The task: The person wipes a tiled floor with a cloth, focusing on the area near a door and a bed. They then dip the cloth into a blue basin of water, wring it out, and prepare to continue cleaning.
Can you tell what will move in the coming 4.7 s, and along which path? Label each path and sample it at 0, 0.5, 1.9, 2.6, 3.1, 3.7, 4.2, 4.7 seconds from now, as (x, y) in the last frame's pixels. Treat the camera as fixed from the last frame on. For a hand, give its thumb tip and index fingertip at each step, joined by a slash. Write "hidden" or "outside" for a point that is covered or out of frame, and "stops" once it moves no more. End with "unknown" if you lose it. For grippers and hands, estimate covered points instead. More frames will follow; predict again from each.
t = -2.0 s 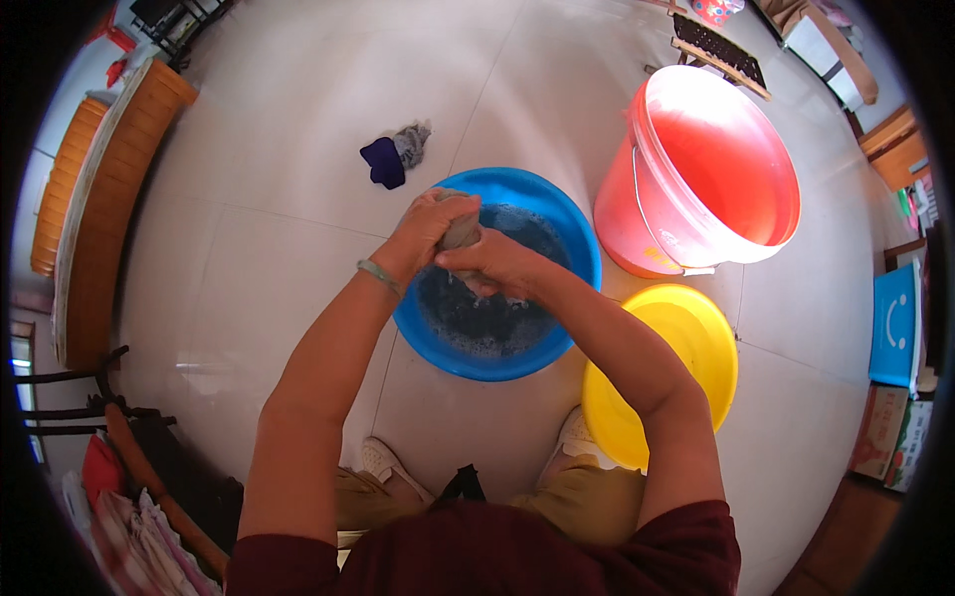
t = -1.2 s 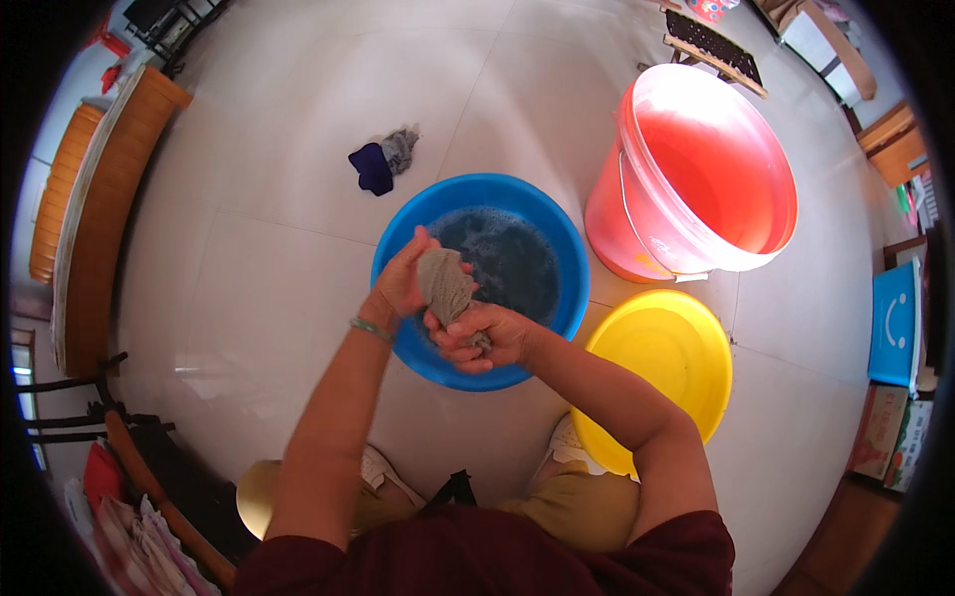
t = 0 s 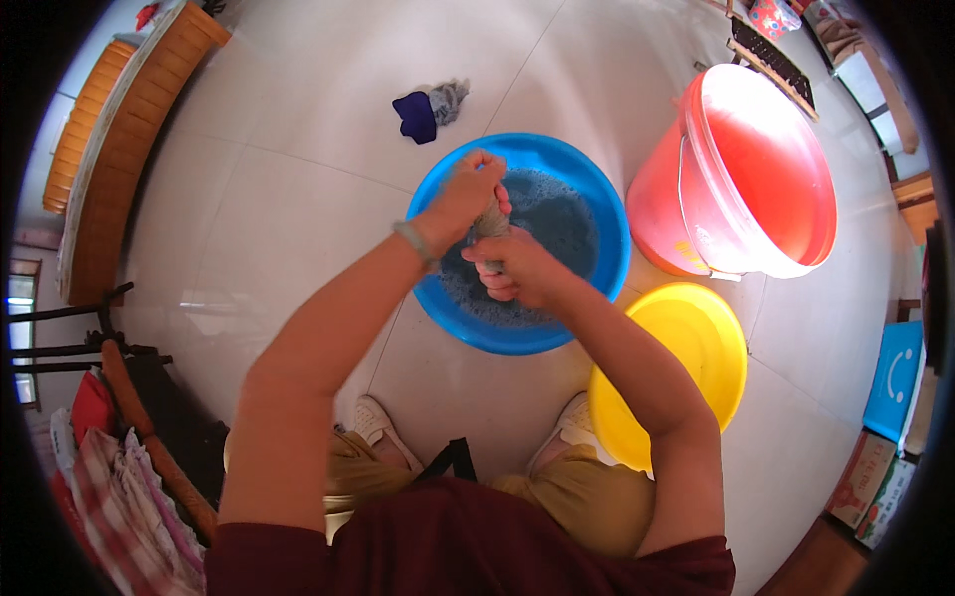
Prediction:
grey-beige cleaning cloth: (491, 222) (521, 207) (510, 211) (506, 192) (542, 186) (307, 380) (281, 446) (280, 428)
left hand: (503, 174)/(505, 169) (499, 156)/(537, 156) (490, 242)/(505, 222) (501, 218)/(498, 166) (494, 198)/(452, 174) (285, 394)/(290, 364) (284, 437)/(284, 420) (273, 441)/(261, 434)
right hand: (472, 252)/(481, 250) (538, 242)/(497, 243) (510, 236)/(518, 200) (506, 205)/(509, 174) (543, 210)/(552, 199) (302, 351)/(311, 353) (267, 429)/(275, 421) (299, 425)/(291, 407)

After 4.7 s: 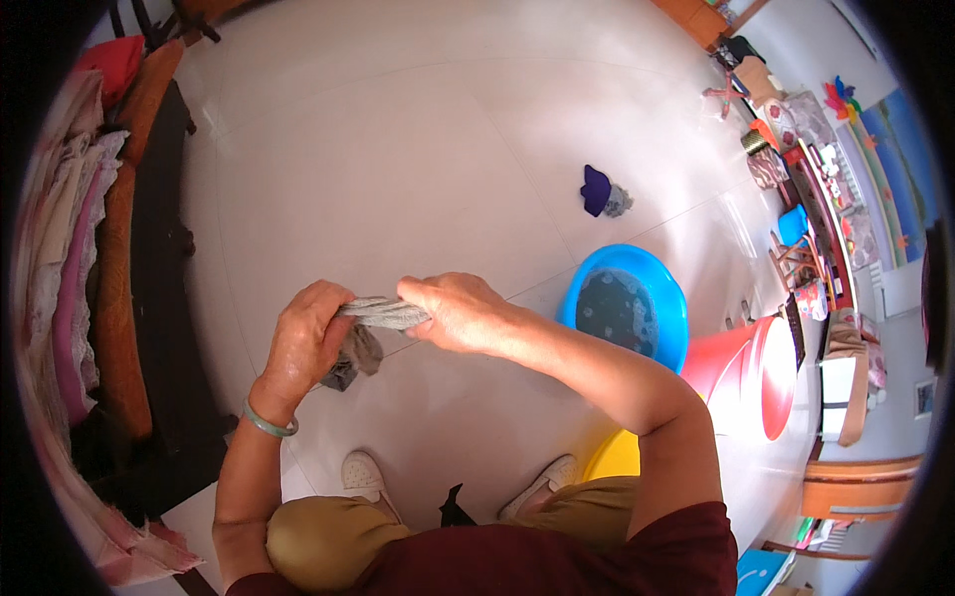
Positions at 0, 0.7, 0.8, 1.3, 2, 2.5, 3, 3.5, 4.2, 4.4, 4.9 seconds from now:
grey-beige cleaning cloth: (380, 316) (307, 327) (256, 313) (287, 311) (407, 275) (411, 309) (387, 258) (356, 332) (364, 301) (370, 275) (356, 260)
small grey sock-like rag: (339, 374) (339, 374) (342, 370) (503, 217) (600, 220) stops
left hand: (350, 321)/(349, 304) (242, 294)/(272, 264) (198, 284)/(222, 255) (231, 294)/(256, 269) (367, 266)/(363, 254) (336, 265)/(371, 273) (285, 281)/(285, 237) (294, 314)/(302, 281) (239, 300)/(242, 281) (235, 283)/(240, 259) (222, 286)/(224, 258)
right hand: (410, 331)/(419, 307) (398, 246)/(387, 248) (355, 349)/(351, 314) (497, 233)/(498, 231) (480, 231)/(402, 252) (448, 261)/(442, 254) (504, 221)/(496, 200) (400, 260)/(357, 273) (467, 242)/(469, 239) (482, 221)/(485, 221) (475, 242)/(471, 203)

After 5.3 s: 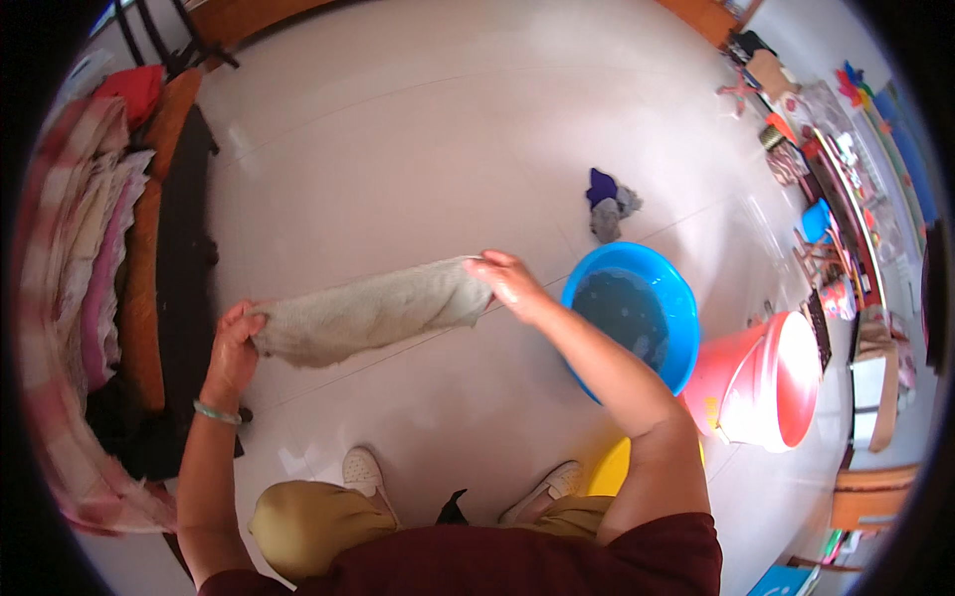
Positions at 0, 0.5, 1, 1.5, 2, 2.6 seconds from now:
grey-beige cleaning cloth: (373, 313) (363, 309) (384, 323) (405, 305) (354, 369) (346, 384)
left hand: (261, 322)/(264, 317) (330, 307)/(363, 298) (351, 329)/(361, 330) (391, 279)/(403, 280) (351, 356)/(354, 345) (358, 367)/(353, 384)
right hand: (470, 264)/(473, 273) (352, 336)/(359, 323) (352, 358)/(346, 309) (542, 438)/(541, 425) (528, 443)/(532, 428) (535, 412)/(541, 408)

